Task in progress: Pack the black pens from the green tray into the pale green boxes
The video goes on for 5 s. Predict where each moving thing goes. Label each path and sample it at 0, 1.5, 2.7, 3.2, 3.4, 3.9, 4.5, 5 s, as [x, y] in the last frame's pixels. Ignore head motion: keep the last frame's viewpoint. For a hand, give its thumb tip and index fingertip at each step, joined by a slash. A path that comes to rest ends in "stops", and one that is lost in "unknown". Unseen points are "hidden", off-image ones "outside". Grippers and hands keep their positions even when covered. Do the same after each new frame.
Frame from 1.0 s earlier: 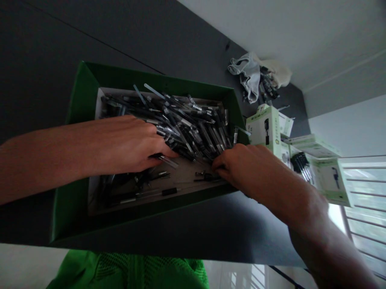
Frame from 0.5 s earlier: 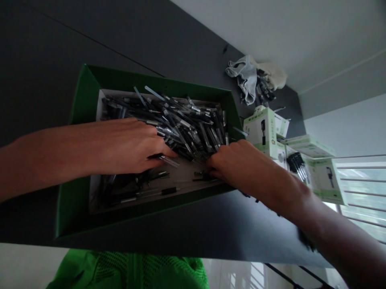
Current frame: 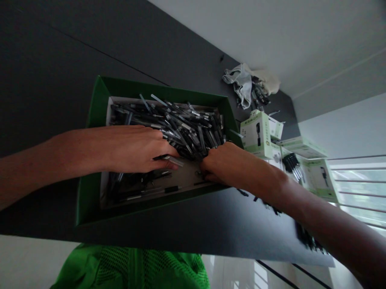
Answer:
black pen with clear cap: [168, 159] [172, 151] [281, 196] hidden hidden hidden hidden hidden
black pen with clear barrel: hidden hidden hidden hidden hidden hidden [273, 159] [201, 112]
left hand: [175, 159]/[172, 157] [183, 168]/[170, 161] [198, 167]/[187, 148] [198, 167]/[186, 148] [198, 167]/[186, 149] [197, 164]/[186, 149] [195, 147]/[214, 113] [187, 124]/[190, 130]
right hand: [209, 166]/[208, 170] [173, 156]/[177, 151] [285, 190]/[283, 188] [284, 189]/[283, 185] [299, 189]/[294, 186] [295, 177]/[293, 173] [295, 171]/[283, 160] [236, 106]/[223, 118]

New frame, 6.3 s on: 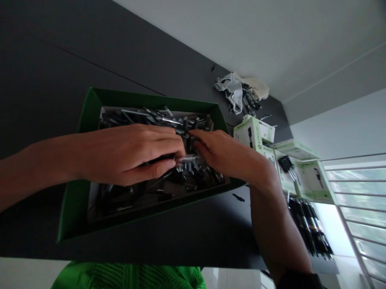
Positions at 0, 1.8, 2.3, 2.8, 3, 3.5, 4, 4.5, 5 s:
black pen with clear barrel: [186, 159] hidden hidden hidden [177, 157] [178, 164] [174, 156] [175, 157] [174, 150]
left hand: [173, 164]/[178, 169] [164, 174]/[164, 179] unknown
right hand: [197, 142]/[186, 143] [209, 154]/[192, 161] [220, 142]/[212, 149] [204, 145]/[191, 145] [201, 151]/[179, 145] [199, 148]/[179, 144] [219, 143]/[206, 141] [216, 147]/[208, 150] [201, 132]/[186, 119]

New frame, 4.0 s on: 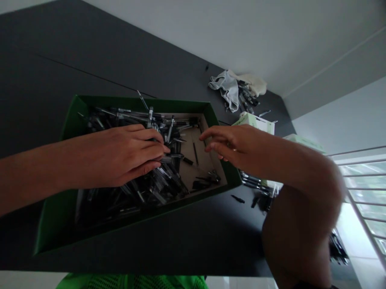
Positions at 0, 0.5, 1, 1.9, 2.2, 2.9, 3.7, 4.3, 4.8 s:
black pen with clear barrel: [164, 159] [165, 160] [163, 153] [160, 141] [162, 156] [151, 126] [147, 117] [125, 84] [126, 84]
right hand: [209, 143]/[197, 142] [208, 147]/[201, 151] [193, 132]/[177, 121] [201, 136]/[188, 142] [186, 140]/[158, 126] [195, 148]/[167, 143] [207, 151]/[185, 159] [205, 152]/[187, 160] [209, 157]/[188, 162]

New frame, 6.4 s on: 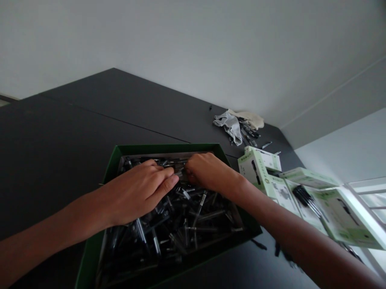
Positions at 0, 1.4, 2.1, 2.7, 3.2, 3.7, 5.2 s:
black pen with clear barrel: [177, 173] [174, 183] [178, 183] [178, 183] [178, 181] [178, 181] hidden
left hand: [178, 176]/[174, 187] [178, 187]/[176, 193] [176, 188]/[179, 187] [176, 189]/[180, 186] [179, 185]/[181, 187] [179, 186]/[179, 186] unknown
right hand: [189, 171]/[190, 174] [197, 173]/[192, 175] [201, 179]/[197, 178] [201, 170]/[197, 172] [200, 170]/[200, 175] [234, 159]/[242, 171] [213, 203]/[213, 212]

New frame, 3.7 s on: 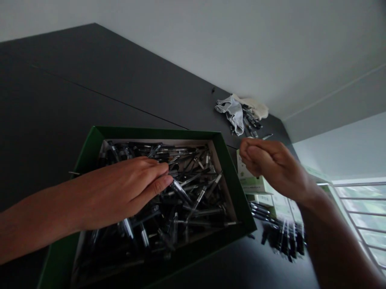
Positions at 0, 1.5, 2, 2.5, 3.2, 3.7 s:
black pen with clear barrel: [172, 173] hidden hidden [176, 196] [181, 167] [191, 165]
right hand: [239, 151]/[248, 166] [209, 196]/[208, 205] [215, 194]/[210, 203] [199, 178]/[203, 186] [175, 171]/[179, 165] [179, 180]/[183, 161]

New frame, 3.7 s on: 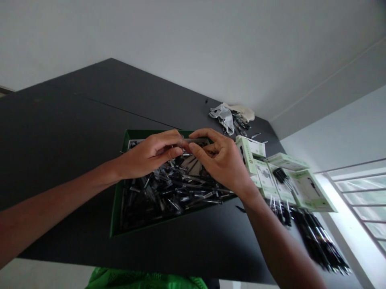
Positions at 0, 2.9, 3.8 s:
black capped pen: hidden [284, 177] [249, 204]
left hand: [188, 151]/[188, 155] [185, 159]/[202, 154] [209, 225]/[207, 234]
right hand: [186, 147]/[187, 143] [291, 184]/[289, 181] [253, 212]/[242, 200]

